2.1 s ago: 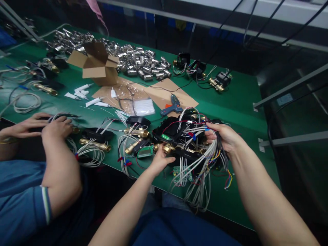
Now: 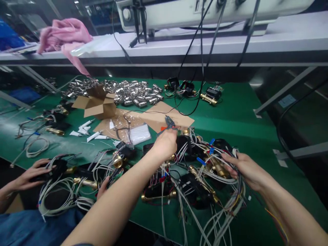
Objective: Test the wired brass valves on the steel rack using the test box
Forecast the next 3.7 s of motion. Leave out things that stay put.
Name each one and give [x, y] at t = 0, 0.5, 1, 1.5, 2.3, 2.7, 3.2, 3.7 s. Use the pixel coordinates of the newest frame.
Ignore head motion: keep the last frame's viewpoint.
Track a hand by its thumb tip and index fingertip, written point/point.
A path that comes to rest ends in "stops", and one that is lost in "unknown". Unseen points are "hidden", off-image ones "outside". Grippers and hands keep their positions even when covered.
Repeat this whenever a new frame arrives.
wired brass valve with black housing: [220, 161] [227, 158] [231, 152] [237, 160] [253, 174] [239, 177] [245, 184] [269, 230]
wired brass valve with black housing: [195, 191] [195, 191] [195, 191] [195, 191] [197, 200] [190, 198] [190, 196] [189, 195]
wired brass valve with black housing: [160, 154] [178, 155] [176, 160] [176, 158] [176, 152] stops
left hand: [171, 144]/[176, 138] [179, 148]/[181, 146] [172, 147]/[173, 145] [171, 144]/[169, 142] [196, 188]/[193, 179] [194, 177]/[193, 172] [228, 158]/[223, 156] [210, 161]/[207, 158]
right hand: [217, 154]/[227, 166] [237, 159]/[235, 164] [247, 147]/[251, 150] [254, 155]/[254, 159] [264, 153]/[263, 162] [286, 188]/[285, 190] [247, 185]/[246, 183] [271, 224]/[264, 222]

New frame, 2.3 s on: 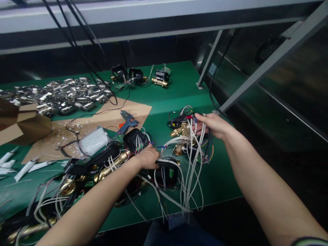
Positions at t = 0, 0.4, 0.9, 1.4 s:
wired brass valve with black housing: [189, 135] [185, 141] [190, 144] [204, 169]
wired brass valve with black housing: [166, 174] [158, 176] stops
left hand: [157, 166]/[154, 160] [149, 158]/[149, 154] [176, 129]/[174, 129] [162, 138]/[161, 137]
right hand: [192, 115]/[192, 123] [212, 135]/[212, 136] [196, 144]/[195, 143] [210, 163]/[207, 164]

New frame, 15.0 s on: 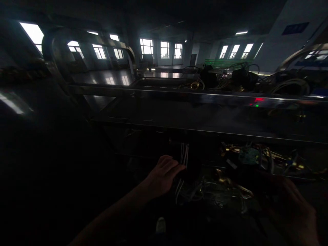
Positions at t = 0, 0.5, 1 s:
wired brass valve with black housing: [246, 167] [206, 150] [202, 143]
wired brass valve with black housing: [184, 163] [171, 172] [167, 172]
left hand: [172, 172]/[184, 167] [160, 182]/[169, 182] [158, 185]/[166, 178]
right hand: [257, 188]/[254, 174] [209, 147]/[203, 139] [200, 139]/[201, 136]

